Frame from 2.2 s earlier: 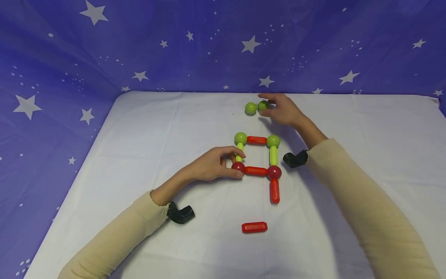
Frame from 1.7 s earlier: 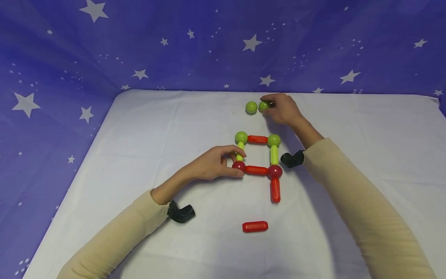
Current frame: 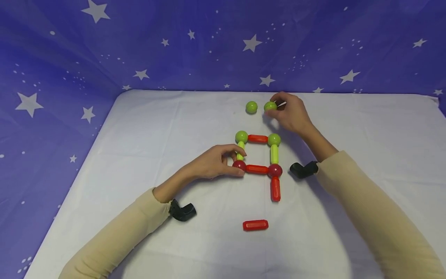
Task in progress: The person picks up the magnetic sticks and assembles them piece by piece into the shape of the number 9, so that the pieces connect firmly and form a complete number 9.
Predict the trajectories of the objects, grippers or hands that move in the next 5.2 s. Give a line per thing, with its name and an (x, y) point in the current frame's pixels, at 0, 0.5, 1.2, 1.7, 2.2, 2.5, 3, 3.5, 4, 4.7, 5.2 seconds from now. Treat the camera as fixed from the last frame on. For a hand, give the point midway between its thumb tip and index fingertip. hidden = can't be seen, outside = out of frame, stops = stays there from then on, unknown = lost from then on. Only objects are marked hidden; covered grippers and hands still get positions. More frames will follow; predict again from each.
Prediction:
green magnetic ball: (270, 109) (273, 116) (280, 150) (281, 179) (280, 203) (279, 210) stops
left hand: (243, 166) (243, 166) (243, 166) (244, 166) (243, 167) (244, 166) (244, 166) (244, 166) (243, 166) (244, 166) (236, 172)
right hand: (269, 107) (271, 116) (278, 151) (277, 183) (277, 208) (276, 216) stops

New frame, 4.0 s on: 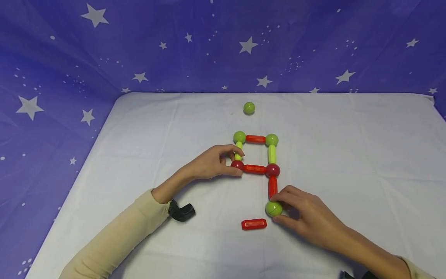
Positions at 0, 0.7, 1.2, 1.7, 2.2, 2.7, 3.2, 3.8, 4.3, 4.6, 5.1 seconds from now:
red magnetic stick: (254, 224) (254, 224) (254, 224) (254, 224) (254, 224) (253, 223) (250, 211) (254, 207) stops
left hand: (241, 166) (241, 166) (234, 172) (244, 210) (250, 227) (249, 227) (245, 215) (249, 208) stops

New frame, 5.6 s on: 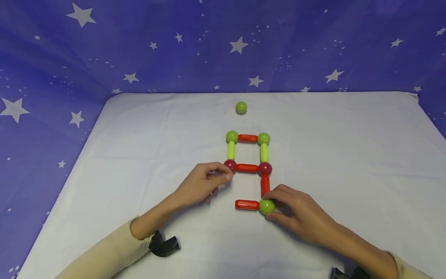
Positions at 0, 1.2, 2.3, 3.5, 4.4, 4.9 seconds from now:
green magnetic ball: (241, 108) (241, 107) (240, 108) (228, 124) (224, 166) (225, 190)
left hand: (232, 177) (242, 102) (241, 107) (231, 122) (227, 169) (229, 194)

